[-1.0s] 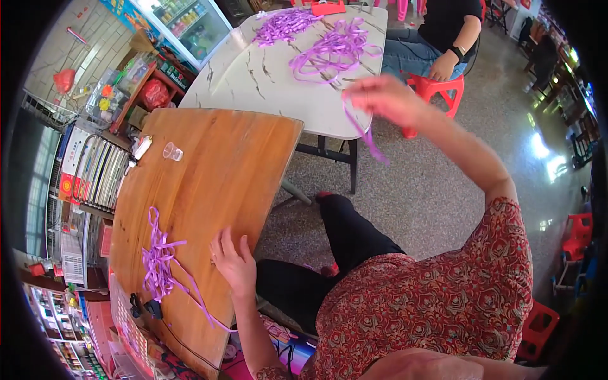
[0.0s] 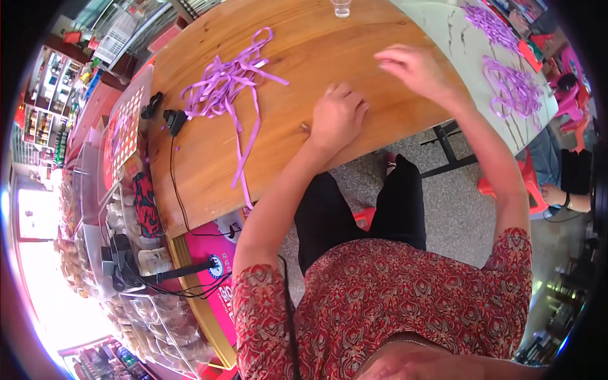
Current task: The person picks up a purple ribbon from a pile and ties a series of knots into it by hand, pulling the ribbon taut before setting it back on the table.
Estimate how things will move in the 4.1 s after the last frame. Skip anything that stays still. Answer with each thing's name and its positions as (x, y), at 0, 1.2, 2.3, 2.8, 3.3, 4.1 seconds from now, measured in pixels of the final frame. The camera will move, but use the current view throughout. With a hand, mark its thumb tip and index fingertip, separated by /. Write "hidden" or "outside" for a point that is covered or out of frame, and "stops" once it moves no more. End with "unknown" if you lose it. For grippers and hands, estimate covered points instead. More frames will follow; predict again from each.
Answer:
purple ribbon: (260, 40) (267, 38) (338, 68) (358, 72) (364, 59) (371, 80)
left hand: (364, 108)/(362, 100) (374, 88)/(375, 86) (320, 53)/(315, 45) (361, 76)/(361, 64) (334, 61)/(331, 58) (367, 82)/(368, 79)
right hand: (385, 65)/(381, 57) (289, 34)/(277, 31) (367, 39)/(353, 43) (373, 63)/(360, 56) (451, 76)/(440, 68) (385, 78)/(381, 67)

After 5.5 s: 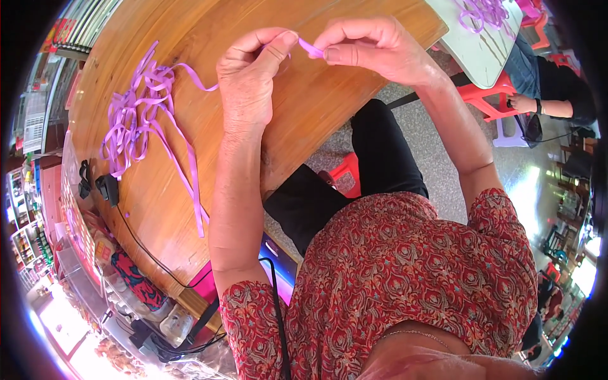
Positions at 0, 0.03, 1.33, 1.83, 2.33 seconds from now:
purple ribbon: (306, 46) (307, 47) (292, 30) (290, 33) (276, 40)
left hand: (290, 37)/(288, 33) (291, 37)/(290, 33) (287, 37)/(289, 31) (291, 39)/(292, 34) (271, 36)/(272, 36)
right hand: (330, 54)/(315, 50) (330, 55)/(311, 52) (310, 36)/(296, 25) (319, 27)/(302, 22) (367, 98)/(333, 62)

